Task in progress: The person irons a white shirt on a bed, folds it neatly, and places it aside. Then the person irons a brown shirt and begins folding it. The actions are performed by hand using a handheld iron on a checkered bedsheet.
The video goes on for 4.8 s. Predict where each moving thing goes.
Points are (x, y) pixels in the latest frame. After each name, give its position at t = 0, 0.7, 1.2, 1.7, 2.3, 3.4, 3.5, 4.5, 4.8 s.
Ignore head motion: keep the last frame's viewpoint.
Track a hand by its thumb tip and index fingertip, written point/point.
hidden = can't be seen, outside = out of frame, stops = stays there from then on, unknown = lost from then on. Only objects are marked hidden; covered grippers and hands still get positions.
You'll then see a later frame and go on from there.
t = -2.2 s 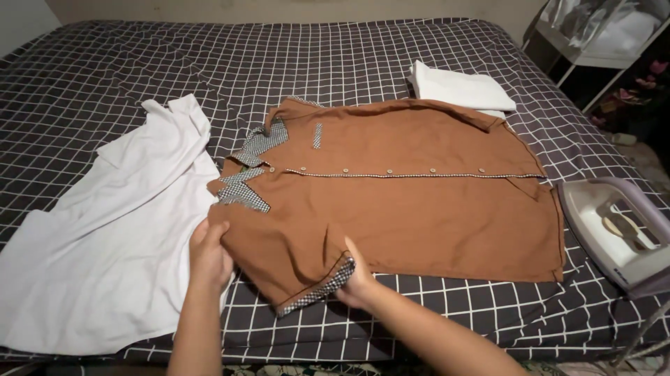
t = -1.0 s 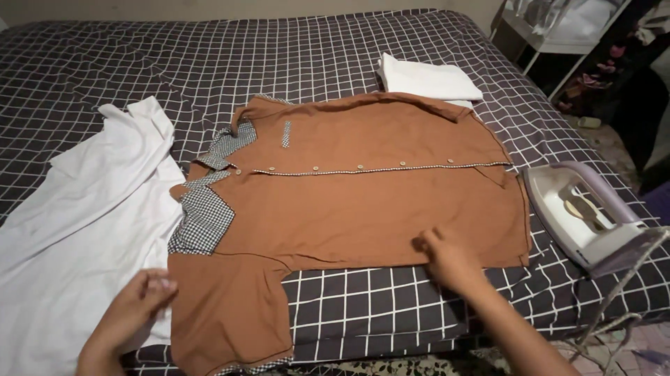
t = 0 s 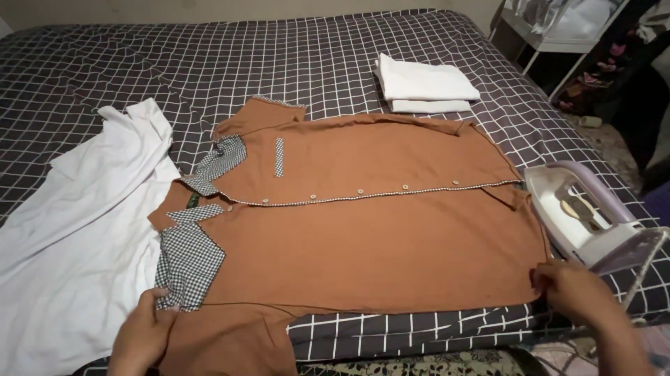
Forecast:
left hand: (172, 309)/(162, 295) (310, 225)/(305, 207) (271, 227)/(262, 212) (331, 239)/(329, 215) (329, 224)/(331, 206) (324, 224)/(328, 210) stops
right hand: (542, 286)/(532, 287) (388, 222)/(394, 203) (485, 192)/(498, 181) (433, 205)/(446, 191) (444, 204)/(449, 189) (445, 208)/(449, 193) (445, 207)/(448, 193) (468, 221)/(481, 205) (564, 181)/(609, 174)

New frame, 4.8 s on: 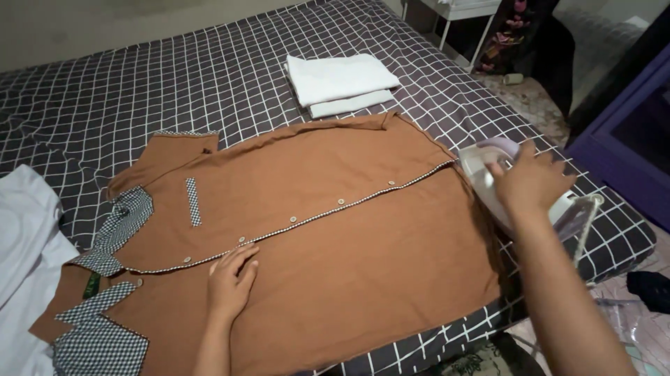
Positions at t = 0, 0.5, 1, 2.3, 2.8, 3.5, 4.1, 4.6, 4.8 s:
white and purple iron: (518, 192) (504, 202) (473, 225) (455, 203) (469, 230) (461, 221) (464, 234) (466, 230) (471, 259)
left hand: (255, 265)/(256, 250) (278, 279)/(258, 246) (369, 250)/(356, 221) (368, 242)/(359, 217) (368, 242)/(359, 216) (365, 240)/(355, 216) (355, 248)/(342, 225) stops
right hand: (487, 161)/(525, 146) (481, 186)/(512, 170) (445, 197)/(480, 199) (431, 172)/(458, 171) (441, 199)/(472, 200) (436, 187)/(466, 186) (435, 202)/(469, 204) (435, 200)/(465, 200) (434, 230)/(473, 229)

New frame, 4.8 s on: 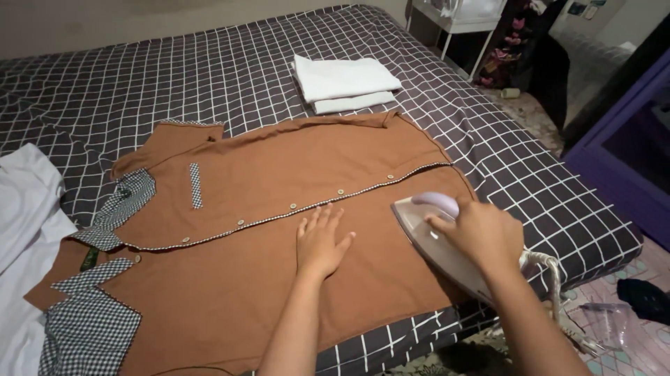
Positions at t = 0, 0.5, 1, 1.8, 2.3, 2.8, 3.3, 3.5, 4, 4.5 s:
white and purple iron: (459, 247) (459, 203) (456, 232) (462, 238) (439, 221) (418, 209) (365, 218) (343, 217) (411, 206) (350, 222)
left hand: (352, 236)/(341, 213) (351, 236)/(341, 213) (353, 237)/(342, 213) (352, 237)/(342, 214) (347, 236)/(338, 213) (276, 253)/(267, 230) (231, 260)/(212, 240) stops
right hand: (425, 218)/(462, 219) (438, 175)/(468, 178) (432, 223)/(458, 209) (438, 224)/(460, 215) (409, 209)/(436, 201) (391, 201)/(420, 187) (355, 204)/(356, 191) (328, 200)/(330, 185) (397, 180)/(397, 169) (345, 203)/(336, 189)

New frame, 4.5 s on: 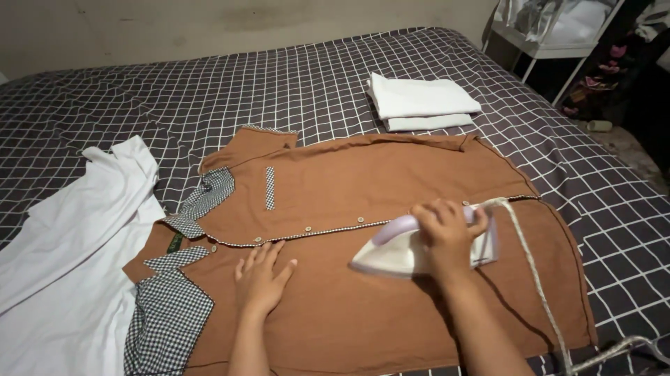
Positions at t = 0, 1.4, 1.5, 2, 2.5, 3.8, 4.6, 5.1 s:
white and purple iron: (424, 245) (440, 240) (426, 245) (478, 243) (447, 248) (307, 252) (315, 254) (254, 264)
left hand: (294, 263)/(280, 243) (296, 260)/(281, 239) (295, 261)/(281, 239) (294, 261)/(280, 240) (295, 264)/(285, 243) (214, 285)/(210, 264) (185, 297)/(178, 273) (174, 297)/(172, 279)
right hand: (420, 225)/(414, 210) (430, 224)/(427, 202) (419, 230)/(412, 207) (466, 215)/(469, 201) (436, 227)/(442, 213) (276, 255)/(294, 231) (281, 258)/(297, 230) (221, 260)/(237, 240)

